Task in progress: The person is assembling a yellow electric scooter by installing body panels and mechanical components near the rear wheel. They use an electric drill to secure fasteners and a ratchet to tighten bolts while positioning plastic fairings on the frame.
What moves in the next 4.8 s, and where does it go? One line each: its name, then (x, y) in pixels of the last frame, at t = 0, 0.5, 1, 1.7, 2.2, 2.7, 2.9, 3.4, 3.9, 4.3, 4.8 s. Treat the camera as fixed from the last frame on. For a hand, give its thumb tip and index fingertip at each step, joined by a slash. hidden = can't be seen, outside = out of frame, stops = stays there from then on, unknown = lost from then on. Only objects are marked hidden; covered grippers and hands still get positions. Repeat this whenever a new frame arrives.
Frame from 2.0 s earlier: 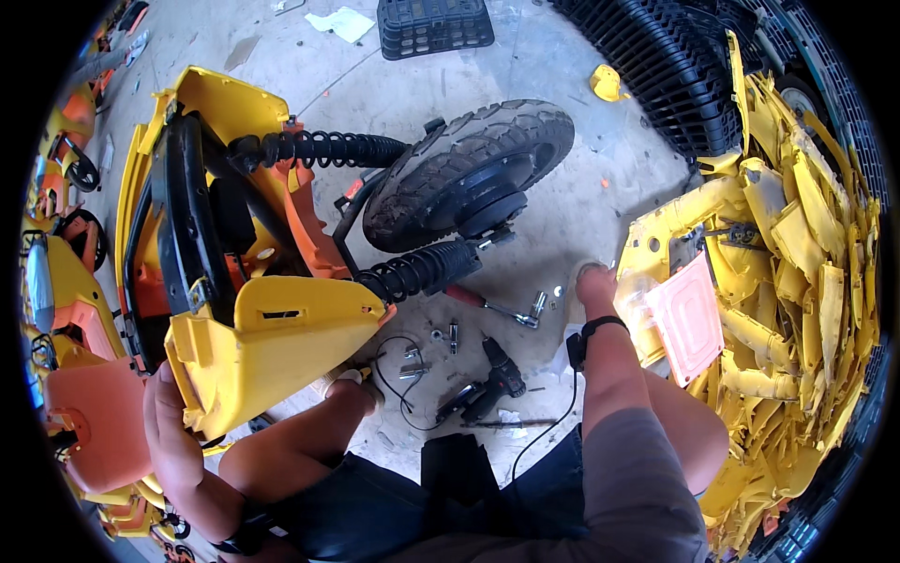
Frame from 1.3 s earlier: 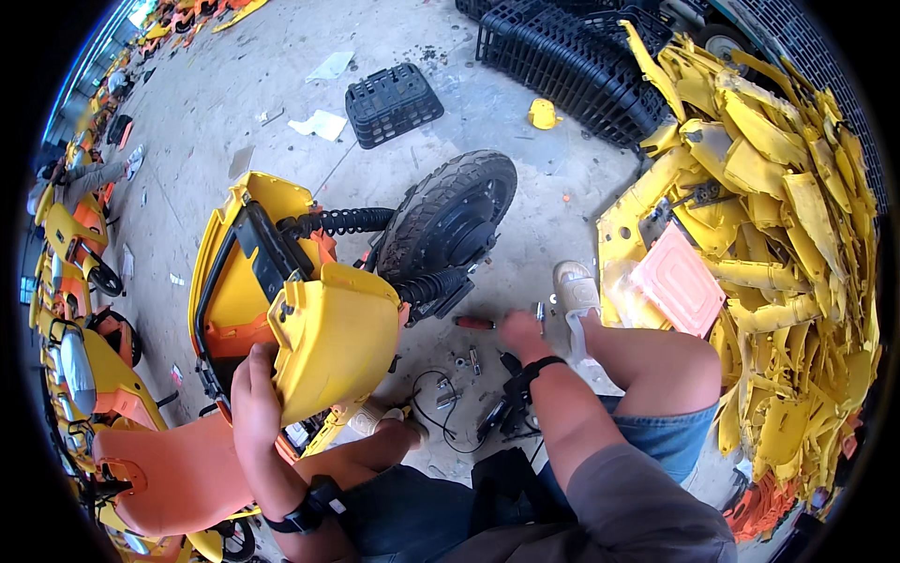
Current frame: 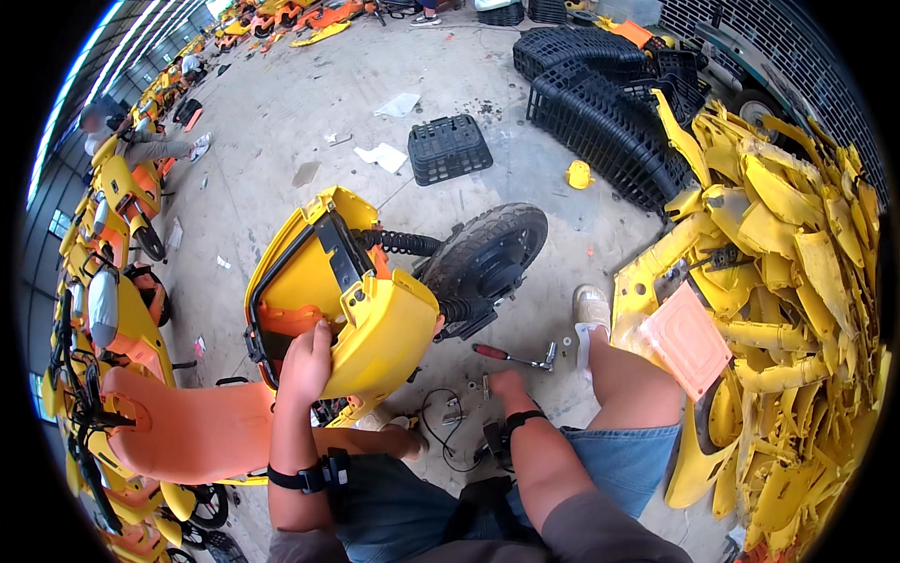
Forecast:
yellow and orange electric scooter: (359, 331) (363, 345) (364, 366) (304, 420) (311, 403) (352, 350) (335, 360) (345, 356) (367, 347) (362, 338) (356, 329)
left hand: (318, 323)/(326, 347) (315, 329)/(325, 347) (337, 348)/(342, 367) unknown
right hand: (489, 379)/(492, 381) (489, 294)/(480, 292) (448, 304)/(431, 305) (454, 296)/(438, 290) (451, 290)/(441, 282) (421, 290)/(417, 291) (392, 307)/(401, 302) (404, 314)/(411, 304) (532, 369)/(529, 376) (524, 424)/(539, 428) (511, 427)/(526, 438)

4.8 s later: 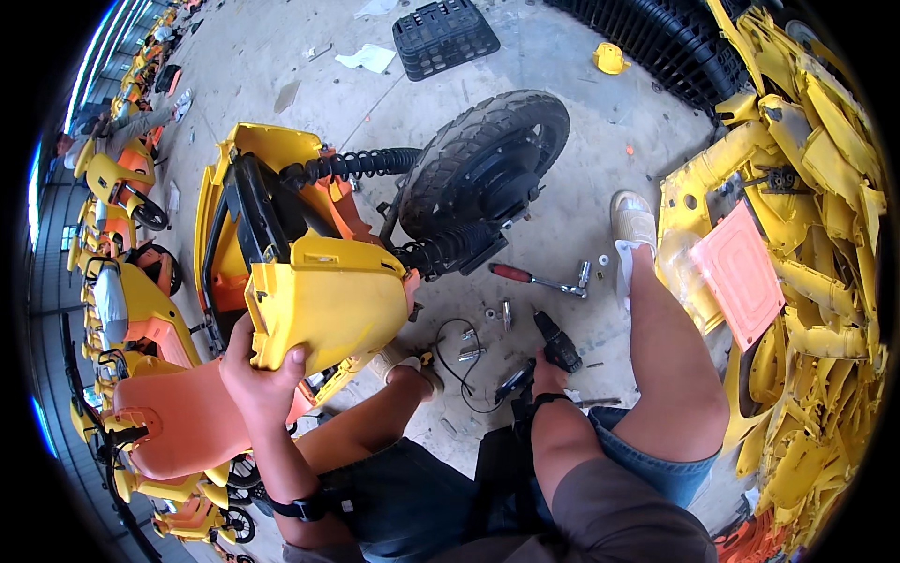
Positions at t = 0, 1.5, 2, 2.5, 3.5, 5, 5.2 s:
yellow and orange electric scooter: (312, 289) (325, 303) (322, 298) (323, 299) (318, 301) stops
black cordless drill: (557, 346) (550, 295) (552, 290) (565, 294) (554, 294) (552, 301) (557, 311)
left hand: (304, 345)/(262, 313) (282, 317)/(258, 301) (284, 315)/(261, 300) (288, 314)/(260, 302) (280, 312)/(256, 300) (288, 319)/(258, 306) (289, 317)/(254, 298)
right hand: (541, 356)/(557, 369) (510, 293)/(520, 299) (510, 288)/(527, 296) (521, 293)/(541, 306) (513, 295)/(538, 312) (515, 297)/(533, 302) (521, 306)/(531, 310)

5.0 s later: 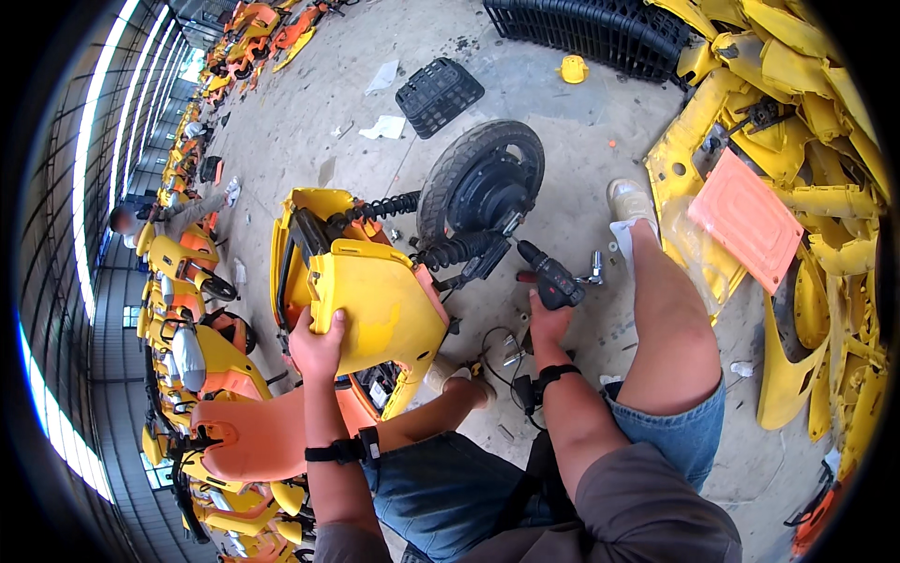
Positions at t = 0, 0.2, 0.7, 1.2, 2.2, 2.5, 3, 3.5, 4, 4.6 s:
black cordless drill: (553, 279) (565, 290) (603, 330) (586, 310) stops
small metal bolt: hidden (538, 313) hidden hidden (523, 233) (517, 234) (518, 231) (519, 229) (518, 229) (541, 230)
right hand: (536, 291)/(555, 294) (546, 300)/(559, 304) (591, 335)/(598, 338) (581, 319)/(590, 331) (525, 231)/(522, 237) (521, 231)/(524, 238) (532, 232)/(530, 233) (519, 225)/(521, 231) (520, 228)/(522, 232) (534, 237)/(536, 238)

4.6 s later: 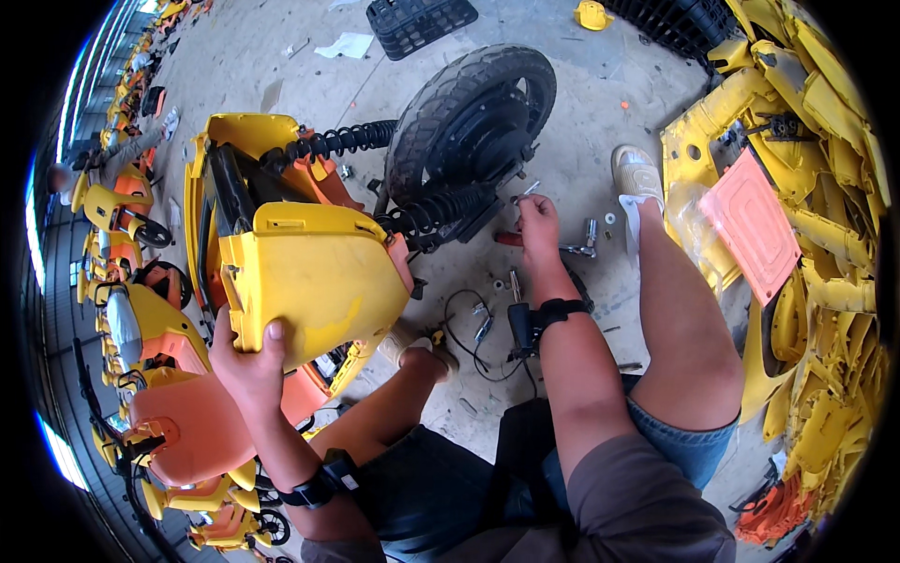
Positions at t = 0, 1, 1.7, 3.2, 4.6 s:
yellow and orange electric scooter: (300, 277) (303, 279) (309, 282) (296, 289) (281, 287)
small metal bolt: (529, 190) (512, 187) (513, 183) hidden (498, 191)
left hand: (273, 318)/(246, 304) (266, 320)/(237, 306) (249, 327)/(224, 313) (226, 338)/(202, 321) (199, 329)/(177, 315)
right hand: (520, 198)/(521, 198) (509, 186)/(529, 170) (506, 180)/(522, 175) (511, 193)/(515, 168) (495, 190)/(499, 187)

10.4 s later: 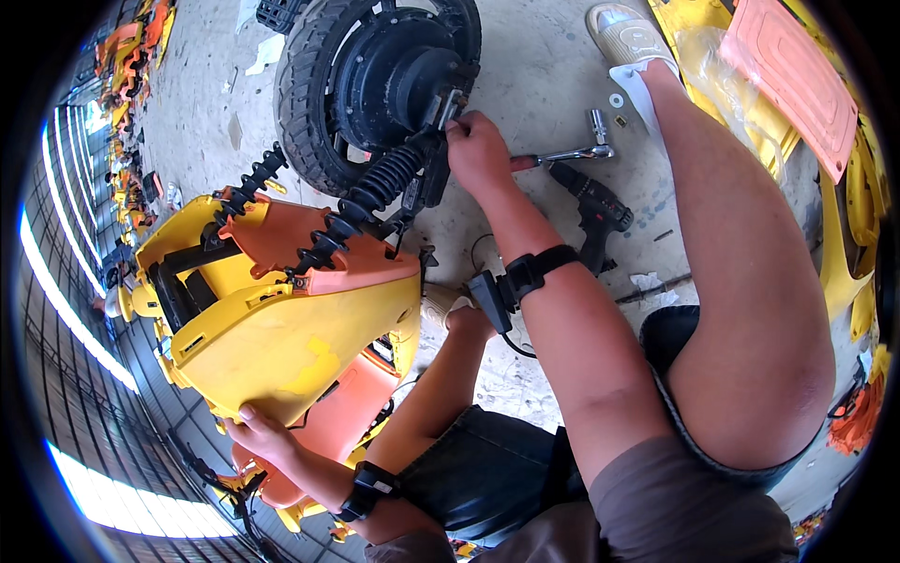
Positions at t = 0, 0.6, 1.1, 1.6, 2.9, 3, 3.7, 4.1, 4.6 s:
yellow and orange electric scooter: (288, 328) (289, 329) (294, 325) (291, 321) (279, 372) (273, 369) (285, 351) (292, 331) (297, 331)
black cordless drill: (599, 208) (599, 208) (599, 208) (599, 208) (601, 187) (590, 173) (556, 190) (551, 178) (537, 178)
left hand: (235, 408)/(225, 392) (237, 408)/(227, 389) (242, 408)/(229, 391) (249, 400)/(237, 383) (259, 375)/(248, 358) (258, 374)/(246, 355) (258, 362)/(244, 353) (249, 363)/(237, 355) (247, 365)/(237, 355)
right hand: (451, 122)/(456, 128) (451, 124)/(458, 128) (451, 124)/(457, 130) (507, 134)/(508, 150) (579, 198)/(590, 187) (581, 196)/(591, 181) (550, 212)/(533, 188) (543, 200)/(533, 184) (525, 204)/(515, 185)

